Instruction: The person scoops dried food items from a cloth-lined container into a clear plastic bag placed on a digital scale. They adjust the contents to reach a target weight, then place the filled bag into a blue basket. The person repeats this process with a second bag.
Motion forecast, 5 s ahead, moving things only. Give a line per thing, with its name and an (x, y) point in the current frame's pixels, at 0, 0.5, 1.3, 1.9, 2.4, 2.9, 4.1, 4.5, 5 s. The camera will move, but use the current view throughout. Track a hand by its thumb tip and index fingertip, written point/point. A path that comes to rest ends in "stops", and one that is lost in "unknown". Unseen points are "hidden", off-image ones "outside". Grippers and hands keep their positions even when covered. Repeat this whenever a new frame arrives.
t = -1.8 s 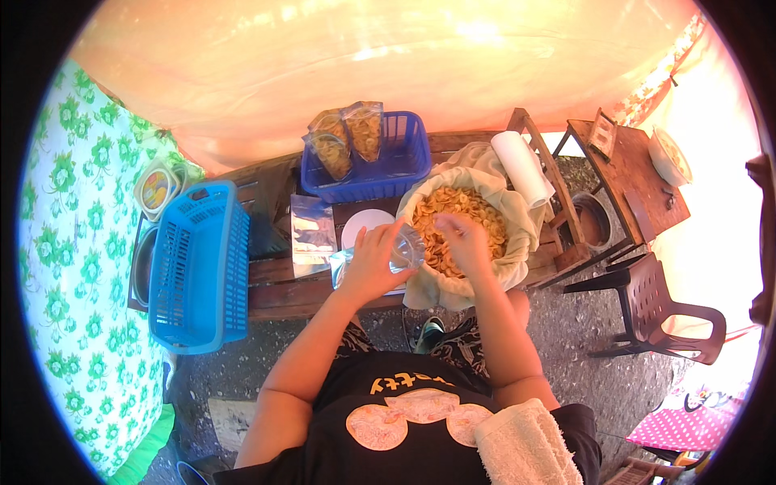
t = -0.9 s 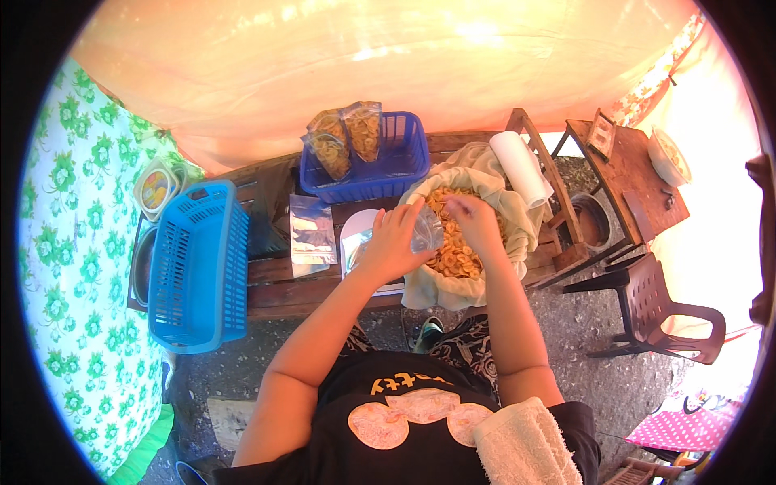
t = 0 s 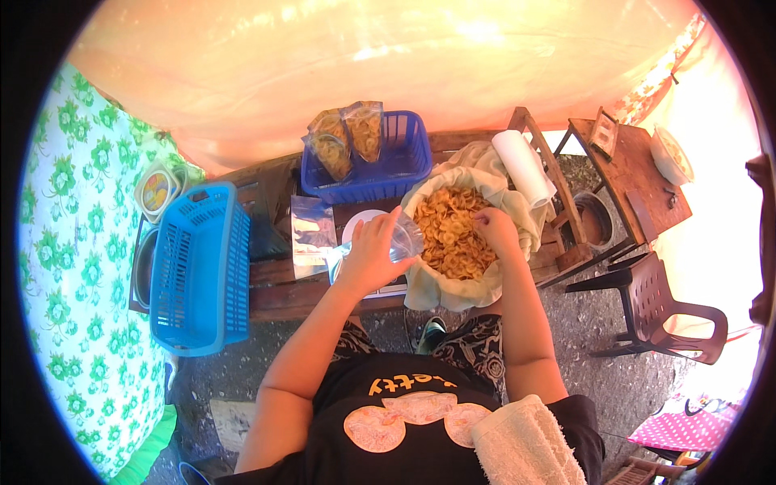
clear plastic pouch with silver back: (383, 247) (408, 238) (392, 240) (404, 227) (385, 232) (379, 236) stops
left hand: (410, 261)/(398, 208) (441, 250)/(431, 196) (424, 251)/(413, 197) (433, 241)/(417, 185) (414, 245)/(393, 193) (407, 249)/(386, 197) (402, 254)/(381, 203) stops
right hand: (476, 223)/(479, 213) (455, 209)/(456, 206) (467, 216)/(471, 210) (465, 197)/(470, 190) (470, 227)/(465, 217) (464, 235)/(460, 222) (477, 216)/(476, 211) stops

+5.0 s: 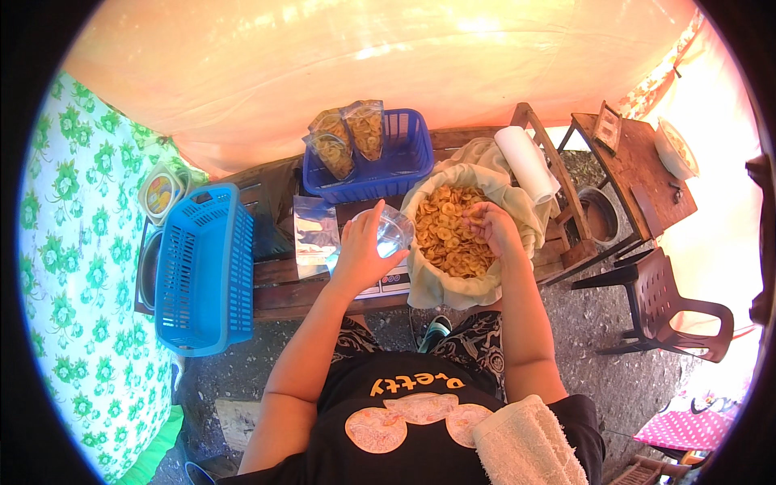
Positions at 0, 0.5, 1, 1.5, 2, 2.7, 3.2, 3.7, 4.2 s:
clear plastic pouch with silver back: (377, 239) (375, 241) (375, 242) (392, 239) (401, 230) (405, 228) (384, 229) (384, 233) (377, 236)
left hand: (404, 253)/(380, 201) (402, 254)/(380, 203) (401, 257)/(379, 205) (421, 253)/(406, 200) (429, 244)/(410, 191) (431, 239)/(414, 187) (411, 243)/(388, 190) (411, 246)/(389, 195) (407, 250)/(382, 199)
right hand: (482, 218)/(475, 207) (480, 207)/(475, 207) (483, 214)/(476, 210) (465, 204)/(458, 197) (445, 202)/(440, 192) (453, 196)/(456, 193) (469, 224)/(465, 214) (468, 210)/(467, 201) (470, 204)/(472, 191)

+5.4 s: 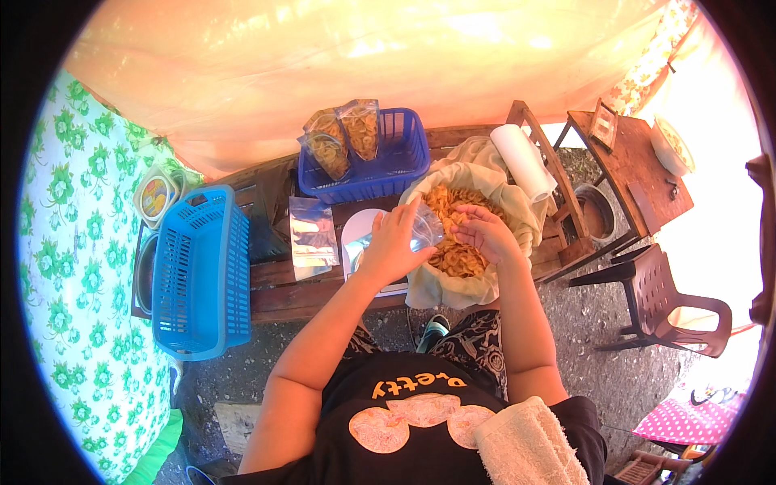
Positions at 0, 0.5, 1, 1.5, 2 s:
right hand: (465, 218)/(460, 211) (470, 222)/(464, 218) (435, 208)/(428, 197) (461, 220)/(455, 207) (490, 200)/(478, 191)

